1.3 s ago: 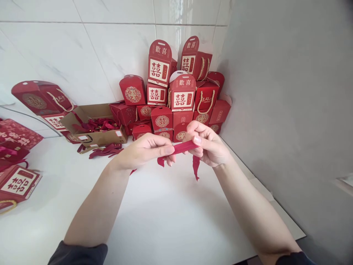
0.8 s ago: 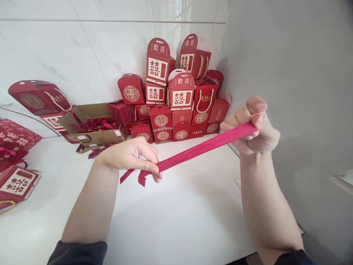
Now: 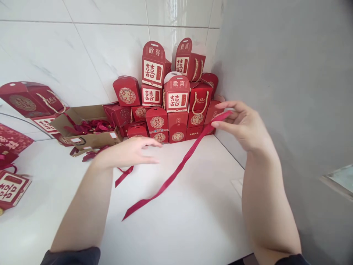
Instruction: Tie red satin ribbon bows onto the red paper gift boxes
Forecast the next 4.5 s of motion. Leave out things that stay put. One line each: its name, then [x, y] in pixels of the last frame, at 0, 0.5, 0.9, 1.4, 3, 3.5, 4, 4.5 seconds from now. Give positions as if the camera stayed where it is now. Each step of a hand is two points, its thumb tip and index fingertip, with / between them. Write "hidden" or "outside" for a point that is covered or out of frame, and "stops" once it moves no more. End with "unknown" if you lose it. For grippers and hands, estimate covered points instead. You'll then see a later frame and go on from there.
red satin ribbon: [179, 169] [178, 177] [171, 177] [137, 168] [207, 255] [173, 215] [165, 209] [164, 202]
red paper gift box with rope handles: [177, 96] [177, 96] [173, 94] [173, 94] [181, 176] [183, 178] stops
left hand: [158, 161]/[164, 148] [177, 150]/[173, 155] [159, 139]/[157, 139] [138, 126]/[136, 127] [179, 194]/[186, 180] [183, 203]/[186, 181] [189, 168]/[189, 173] [182, 157]/[180, 164]
right hand: [214, 123]/[218, 108] [188, 134]/[187, 127] [185, 102]/[184, 94] [182, 87]/[176, 86] [203, 191]/[209, 212] [204, 195]/[207, 213] [196, 188]/[198, 204] [200, 170]/[198, 172]

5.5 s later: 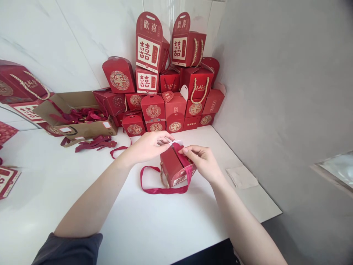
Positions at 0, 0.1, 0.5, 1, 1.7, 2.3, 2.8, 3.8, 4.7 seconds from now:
red satin ribbon: [160, 191] [160, 191] [163, 192] [162, 191] [162, 192] [162, 192] [178, 154] [175, 152] [174, 155]
left hand: [173, 145]/[176, 141] [174, 146]/[179, 141] [167, 132]/[171, 130] [170, 148]/[173, 140] [171, 151]/[178, 137] [173, 150]/[181, 142] [136, 128]/[133, 130] [169, 166]/[158, 159] [156, 158]/[147, 162]
right hand: [183, 148]/[179, 154] [184, 148]/[178, 153] [190, 145]/[181, 148] [191, 154]/[181, 155] [188, 156]/[178, 153] [186, 155]/[177, 154] [203, 146]/[200, 156] [175, 173]/[177, 164] [191, 156]/[196, 163]

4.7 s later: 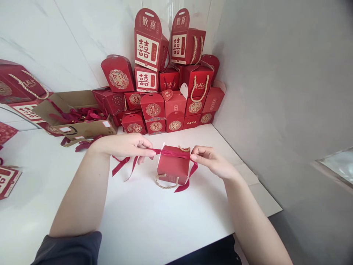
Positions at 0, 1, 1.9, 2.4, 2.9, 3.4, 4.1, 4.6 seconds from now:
red satin ribbon: [174, 153] [173, 158] [178, 155] [173, 154] [168, 153] [158, 132] [158, 135] [161, 141]
left hand: [156, 157]/[147, 161] [173, 167]/[159, 163] [169, 164]/[160, 166] [145, 156]/[136, 163] [141, 118]/[146, 109] [163, 121]/[161, 115] [165, 122]/[167, 119] [168, 128]/[170, 126]
right hand: [191, 154]/[196, 162] [184, 141]/[181, 147] [190, 160]/[199, 161] [211, 137]/[219, 145] [201, 97]/[204, 100] [163, 118]/[164, 120] [164, 122]/[162, 127] [166, 121]/[163, 124]

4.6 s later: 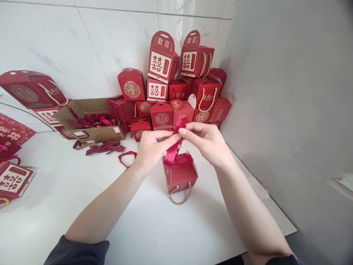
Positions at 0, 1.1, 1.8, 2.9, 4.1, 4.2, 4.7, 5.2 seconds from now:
red satin ribbon: [174, 149] [200, 135] [205, 136] [211, 132] [192, 152] [193, 152] [205, 152] [188, 165]
red paper gift box with rope handles: [180, 174] [183, 174] [185, 177] [190, 168] stops
left hand: [181, 137]/[182, 135] [178, 173]/[199, 153] [182, 180]/[194, 163] [193, 162]/[194, 160] [192, 164]/[193, 162] [193, 164]/[194, 162] [193, 162]/[195, 161] [194, 163]/[194, 164]
right hand: [180, 131]/[177, 134] [224, 110]/[213, 121] [230, 105]/[215, 113] [237, 101]/[227, 107] [191, 157]/[186, 155] [192, 152]/[190, 154] [226, 139]/[220, 138] [161, 192]/[164, 200]

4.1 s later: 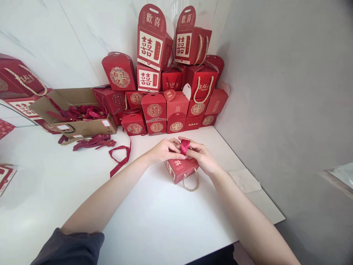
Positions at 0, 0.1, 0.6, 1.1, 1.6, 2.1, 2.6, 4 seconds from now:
red satin ribbon: [185, 146] [186, 146] [198, 146] [181, 160] [176, 161] [181, 160] [188, 162] [189, 160]
right hand: [183, 151]/[178, 149] [185, 146]/[182, 148] [220, 132]/[214, 131] [152, 188]/[155, 196] [186, 146]/[186, 153] [190, 165]/[197, 166] [190, 149]/[188, 152] [194, 151]/[191, 150]

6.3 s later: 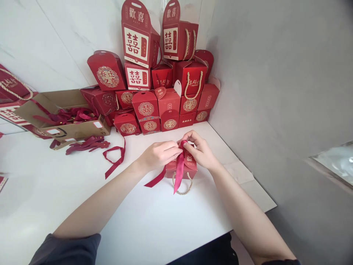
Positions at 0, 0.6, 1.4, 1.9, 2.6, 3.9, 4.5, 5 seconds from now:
red satin ribbon: [181, 156] [184, 148] [182, 153] [177, 157] [176, 158] [172, 160] stops
red paper gift box with rope handles: [181, 163] [180, 162] [177, 165] [176, 166] [176, 166] [173, 170] stops
left hand: [178, 152]/[182, 152] [175, 152]/[178, 153] [172, 156]/[177, 155] [174, 162]/[171, 157] [165, 161]/[157, 166] [169, 162]/[170, 163] [172, 164]/[175, 158] [173, 162]/[174, 161]
right hand: [184, 143]/[183, 143] [208, 147]/[202, 140] [187, 142]/[196, 158] [187, 155]/[194, 162] [188, 152]/[196, 163] [184, 158]/[193, 162] [180, 157]/[173, 160] [177, 157]/[171, 157]

